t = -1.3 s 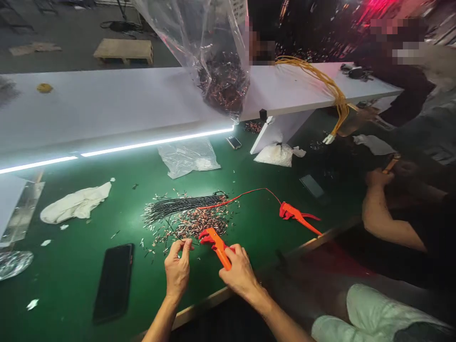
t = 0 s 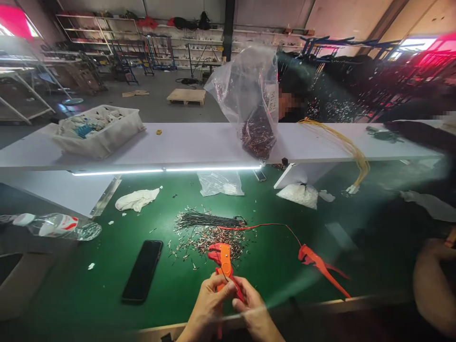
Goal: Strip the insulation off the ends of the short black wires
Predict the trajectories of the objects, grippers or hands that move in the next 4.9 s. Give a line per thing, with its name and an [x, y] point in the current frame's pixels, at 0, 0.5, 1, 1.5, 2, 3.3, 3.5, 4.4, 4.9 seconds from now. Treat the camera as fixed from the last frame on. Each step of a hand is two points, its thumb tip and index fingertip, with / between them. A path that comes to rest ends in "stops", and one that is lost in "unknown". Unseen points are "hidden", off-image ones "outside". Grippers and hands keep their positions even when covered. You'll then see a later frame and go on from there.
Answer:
orange and red wire stripper: [227, 268] [241, 262] [244, 262] [255, 277] [257, 294] [247, 270] [246, 271] [253, 261] [256, 258]
short black wire: [226, 277] [216, 273] [219, 266] [203, 238] [214, 235] [196, 261] [199, 260] [199, 257] [225, 264]
left hand: [234, 282]/[235, 295] [226, 282]/[226, 288] [231, 280]/[232, 288] [207, 236]/[207, 250] [222, 231]/[221, 249] [224, 256]/[228, 273] [227, 258]/[229, 275] [225, 260]/[227, 275] [231, 255]/[227, 277]
right hand: [226, 300]/[225, 281] [240, 293]/[235, 270] [240, 280]/[232, 278] [251, 327]/[237, 287] [266, 333]/[239, 307] [244, 313]/[228, 283] [241, 307]/[226, 279] [251, 284]/[235, 279] [250, 283]/[240, 266]

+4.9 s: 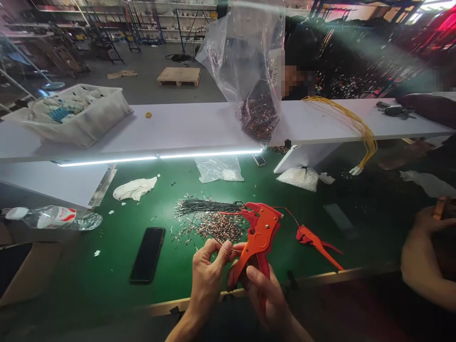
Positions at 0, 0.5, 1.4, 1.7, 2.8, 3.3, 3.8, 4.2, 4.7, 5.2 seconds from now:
orange and red wire stripper: [257, 243] [258, 254] [251, 282] [253, 280] [254, 279] [257, 274] [259, 262] [254, 268] [257, 272] [260, 273]
short black wire: [227, 250] [220, 251] [212, 222] [215, 224] [196, 223] [202, 219] [209, 213] [214, 229] [212, 221] [223, 232]
left hand: [231, 241]/[228, 261] [220, 240]/[217, 253] [223, 214]/[219, 228] [229, 216]/[218, 236] [218, 220]/[213, 249] [223, 218]/[213, 244] [212, 233]/[225, 227] [221, 237]/[229, 242] [220, 221]/[220, 234] [226, 234]/[226, 249]
right hand: [251, 267]/[241, 251] [253, 285]/[234, 262] [243, 322]/[228, 293] [243, 320]/[229, 291] [245, 309]/[232, 304] [248, 298]/[239, 307] [256, 281]/[246, 298] [260, 295]/[238, 302] [266, 308]/[235, 299] [265, 304]/[238, 302]

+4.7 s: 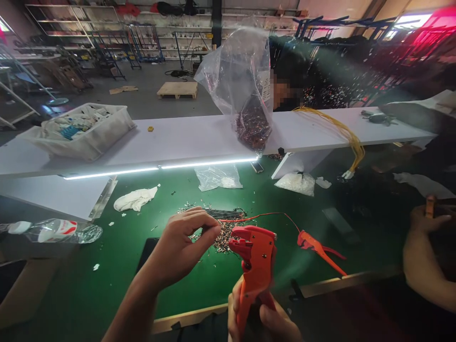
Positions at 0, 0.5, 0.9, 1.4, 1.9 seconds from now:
orange and red wire stripper: [257, 277] [260, 278] [261, 285] [261, 289] [264, 288]
short black wire: [212, 227] [223, 237] [221, 242] [221, 245] [219, 247]
left hand: [220, 227]/[220, 239] [226, 239]/[227, 255] [227, 245]/[229, 254] [223, 243]/[227, 256] [222, 243]/[226, 244]
right hand: [267, 311]/[237, 306] [266, 308]/[240, 307] [268, 318]/[242, 316] [265, 321]/[243, 320] [266, 324]/[249, 328]

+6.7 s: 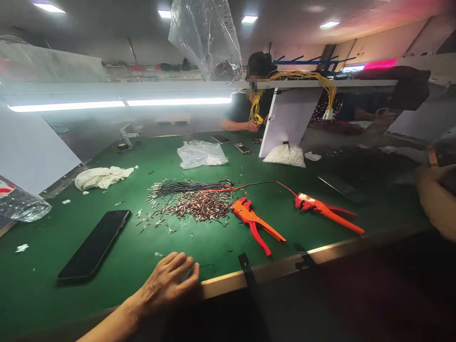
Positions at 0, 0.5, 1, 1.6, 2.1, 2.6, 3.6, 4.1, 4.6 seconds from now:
orange and red wire stripper: [249, 217] [249, 217] [249, 217] [253, 219] [247, 185] [237, 199] [238, 198] [242, 198] [245, 190]
short black wire: [201, 266] [191, 274] [220, 249] [199, 202] [189, 194] [191, 221] [211, 217] [221, 227] [210, 224]
left hand: [193, 272]/[200, 272] [217, 309]/[223, 312] [231, 261]/[224, 273] [202, 195]/[197, 199] [199, 195]/[196, 196] [202, 207]/[205, 207] [223, 219]/[225, 219] [228, 224]/[234, 224] [218, 216]/[222, 219]

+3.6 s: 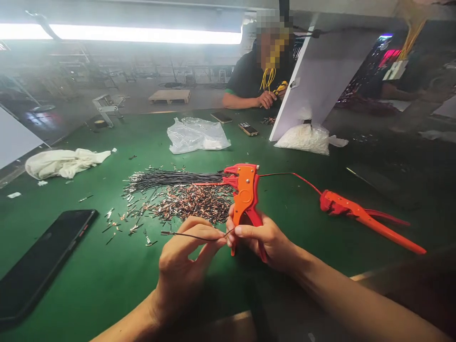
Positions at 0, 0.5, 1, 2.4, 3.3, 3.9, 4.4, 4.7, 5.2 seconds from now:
orange and red wire stripper: [246, 201] [250, 202] [256, 189] [244, 199] [249, 204] [255, 193] [234, 217] [239, 216] [236, 221]
short black wire: [202, 237] [218, 255] [200, 249] [256, 292] [256, 305] [227, 246] [251, 259] [238, 263] [224, 258]
left hand: [222, 239]/[225, 242] [229, 247]/[239, 251] [214, 234]/[219, 243] [240, 269]/[237, 274] [242, 280]/[242, 284] [230, 252]/[231, 263] [249, 288]/[239, 290] [243, 292]/[230, 291] [229, 287]/[220, 294]
right hand: [235, 232]/[234, 216] [237, 225]/[239, 213] [242, 208]/[243, 198] [254, 246]/[227, 216] [259, 255]/[228, 234] [256, 244]/[231, 212] [238, 266]/[209, 244] [238, 271]/[213, 237] [232, 274]/[220, 245]

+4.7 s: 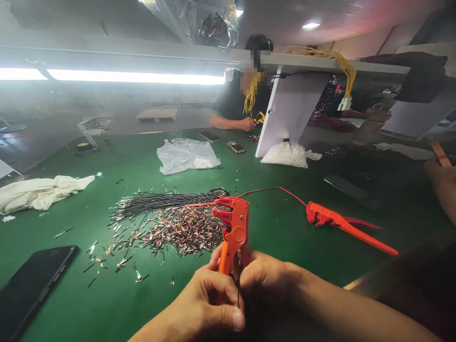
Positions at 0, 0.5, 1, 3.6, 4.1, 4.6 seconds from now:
orange and red wire stripper: [235, 237] [232, 245] [232, 247] [259, 212] [257, 214] [233, 239]
short black wire: [238, 290] [223, 286] [215, 279] [207, 277] [204, 258] hidden
left hand: [246, 323]/[232, 324] [231, 319]/[222, 329] [221, 318]/[212, 330] [210, 319]/[208, 328] [209, 265]/[194, 273] [243, 297]/[236, 300]
right hand: [238, 299]/[211, 263] [233, 303]/[218, 271] [225, 309]/[218, 291] [258, 260]/[241, 229] [257, 260]/[238, 231] [222, 276]/[208, 266]

